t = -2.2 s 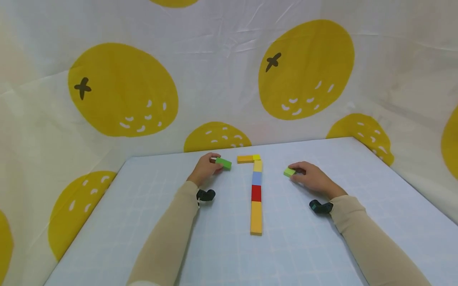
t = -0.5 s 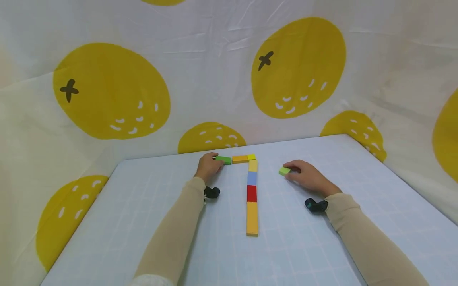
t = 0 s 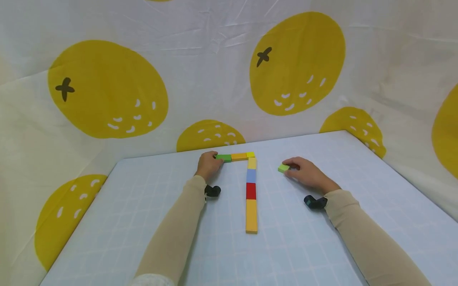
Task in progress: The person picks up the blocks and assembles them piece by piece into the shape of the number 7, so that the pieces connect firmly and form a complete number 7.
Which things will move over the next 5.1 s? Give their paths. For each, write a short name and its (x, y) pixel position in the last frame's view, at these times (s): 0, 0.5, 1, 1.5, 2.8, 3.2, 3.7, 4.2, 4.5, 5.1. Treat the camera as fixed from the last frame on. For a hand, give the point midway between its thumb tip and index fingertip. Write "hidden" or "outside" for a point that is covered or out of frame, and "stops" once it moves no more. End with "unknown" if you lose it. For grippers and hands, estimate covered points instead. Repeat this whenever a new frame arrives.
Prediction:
small light green block: (283, 168) (283, 168) (284, 168) (284, 168) (281, 164) (276, 162) (268, 162) (254, 155) (250, 156) (240, 153)
left hand: (219, 157) (219, 158) (218, 158) (213, 164) (195, 203) (196, 204) (199, 208) stops

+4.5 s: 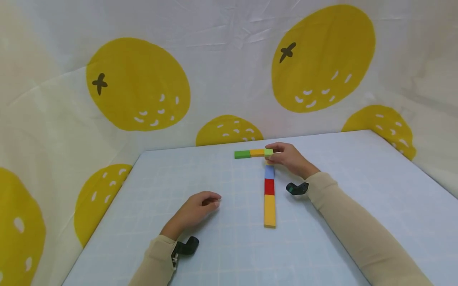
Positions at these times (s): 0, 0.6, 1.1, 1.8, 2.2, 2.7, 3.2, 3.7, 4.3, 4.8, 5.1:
small light green block: (268, 153) (259, 149) (251, 147) (243, 146) (241, 146) (235, 146) (229, 149) (229, 152) stops
right hand: (267, 152) (258, 151) (250, 148) (240, 146) (238, 146) (233, 147) (228, 149) (227, 153) (228, 155) stops

